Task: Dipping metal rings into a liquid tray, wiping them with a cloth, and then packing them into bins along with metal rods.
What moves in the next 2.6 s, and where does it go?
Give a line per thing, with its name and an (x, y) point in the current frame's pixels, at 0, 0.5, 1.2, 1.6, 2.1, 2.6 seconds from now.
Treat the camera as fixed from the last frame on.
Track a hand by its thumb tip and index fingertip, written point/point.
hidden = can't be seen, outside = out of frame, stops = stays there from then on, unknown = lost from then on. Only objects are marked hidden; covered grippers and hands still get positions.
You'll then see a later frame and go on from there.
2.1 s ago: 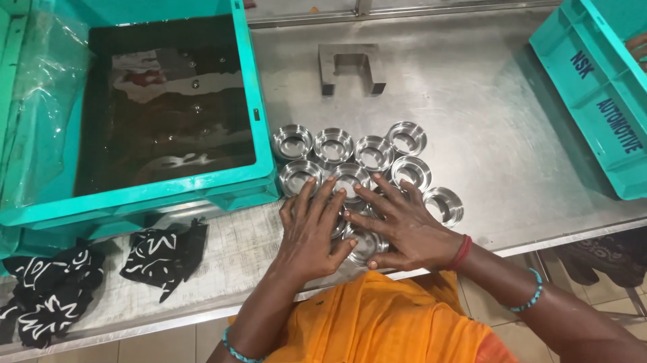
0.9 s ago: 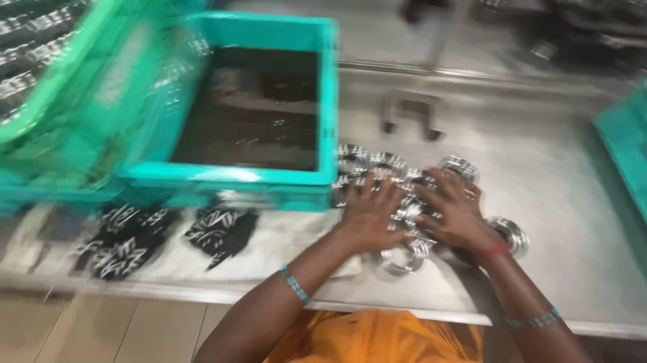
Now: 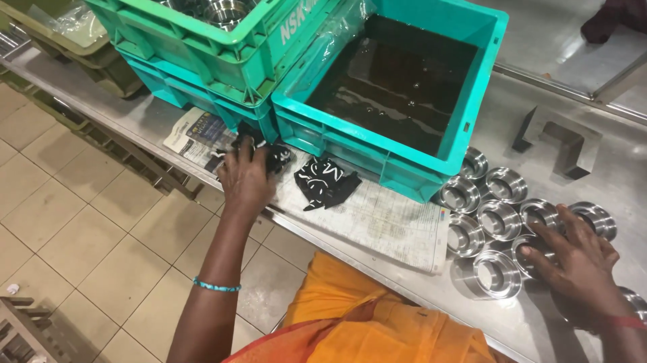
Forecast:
large black cloth with white pattern: (253, 153) (456, 206) (397, 187) (430, 226) (250, 146) (260, 138)
left hand: (275, 170)/(258, 141) (439, 226)/(451, 194) (388, 168)/(405, 149) (414, 199)/(431, 206) (252, 145)/(216, 117) (268, 247)/(247, 219)
right hand: (530, 249)/(535, 221) (464, 234)/(471, 188) (421, 277)/(412, 208) (522, 222)/(453, 223) (483, 216)/(467, 198) (423, 242)/(418, 221)

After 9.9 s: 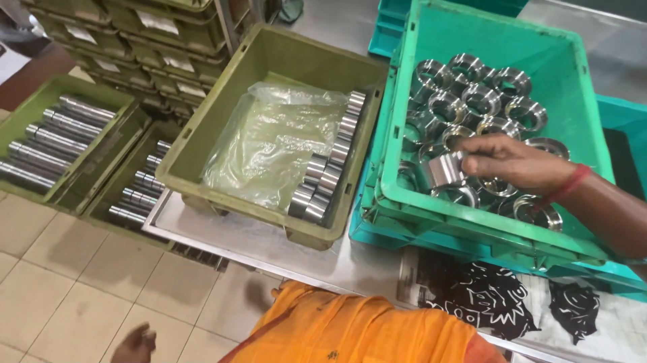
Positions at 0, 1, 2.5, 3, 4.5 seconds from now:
pair of steel rings: (445, 169) (271, 166) (290, 186) stops
pair of steel rings: hidden hidden (474, 164) (468, 144) (281, 190)
left hand: (143, 339)/(139, 330) (205, 149)/(200, 124) (197, 155)/(192, 127) (198, 156)/(193, 129) (215, 159)/(210, 129)
right hand: (468, 177)/(452, 181) (273, 183)/(282, 169) (463, 176)/(470, 157) (472, 163)/(487, 144) (283, 202)/(284, 196)

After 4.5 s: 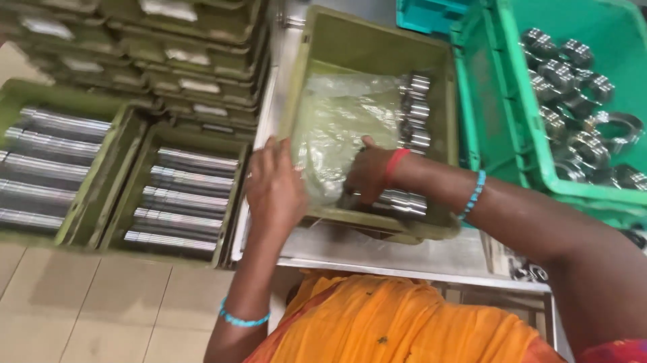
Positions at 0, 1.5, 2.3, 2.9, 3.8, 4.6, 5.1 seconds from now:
pair of steel rings: (356, 190) (374, 190) stops
pair of steel rings: hidden (537, 85) (635, 50) (345, 159) (358, 186) stops
pair of steel rings: hidden hidden hidden hidden hidden (602, 23) (548, 12)
left hand: (294, 173)/(280, 139) (286, 177)/(274, 150) (296, 180)/(281, 150) (296, 177)/(280, 149) (296, 179)/(283, 151) stops
right hand: (366, 203)/(356, 194) (524, 115)/(533, 71) (629, 35)/(601, 41) (356, 178)/(342, 159) (561, 28)/(568, 10) (616, 29)/(597, 27) (562, 50)/(552, 42)

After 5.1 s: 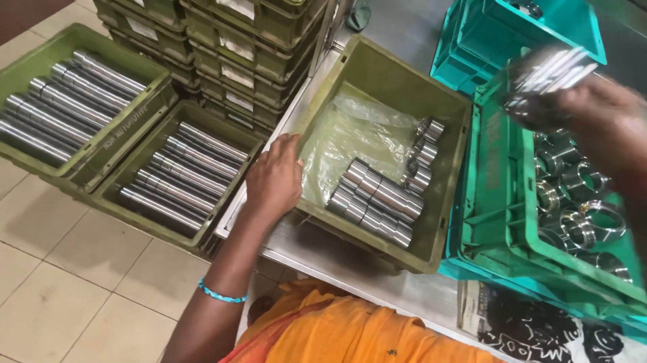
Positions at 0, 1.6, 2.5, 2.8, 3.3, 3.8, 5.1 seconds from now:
pair of steel rings: (546, 86) (338, 185) stops
pair of steel rings: hidden (565, 164) (621, 98) (415, 120) (318, 172) (326, 178) (326, 178)
right hand: (550, 117)/(544, 110) (553, 166)/(571, 158) outside/(620, 97) (434, 122)/(428, 108) (325, 189)/(325, 182) (456, 212)/(456, 174) (589, 164)/(569, 148)

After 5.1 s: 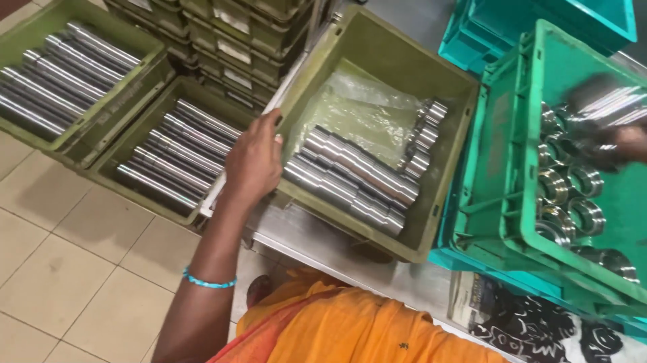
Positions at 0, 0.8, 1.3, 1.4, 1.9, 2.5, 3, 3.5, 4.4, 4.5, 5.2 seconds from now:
pair of steel rings: (602, 121) (312, 139) (307, 139) (304, 138) (310, 138) stops
pair of steel rings: hidden hidden hidden hidden hidden (552, 220) (621, 202) outside (421, 113) (410, 118) (406, 138)
left hand: (277, 139)/(272, 110) (303, 154)/(274, 101) (300, 152)/(286, 104) (295, 151)/(286, 106) (314, 142)/(323, 99) (346, 148)/(336, 129) (341, 147)/(334, 130) (368, 162)/(374, 137) outside (405, 234)/(452, 222) (307, 143)/(325, 105)
right hand: (582, 138)/(563, 123) (317, 144)/(303, 122) (315, 125)/(308, 117) (325, 112)/(320, 105) outside (562, 252)/(536, 216) outside/(636, 210) outside (413, 136)/(420, 128) (410, 148)/(416, 140) (408, 118)/(408, 84)

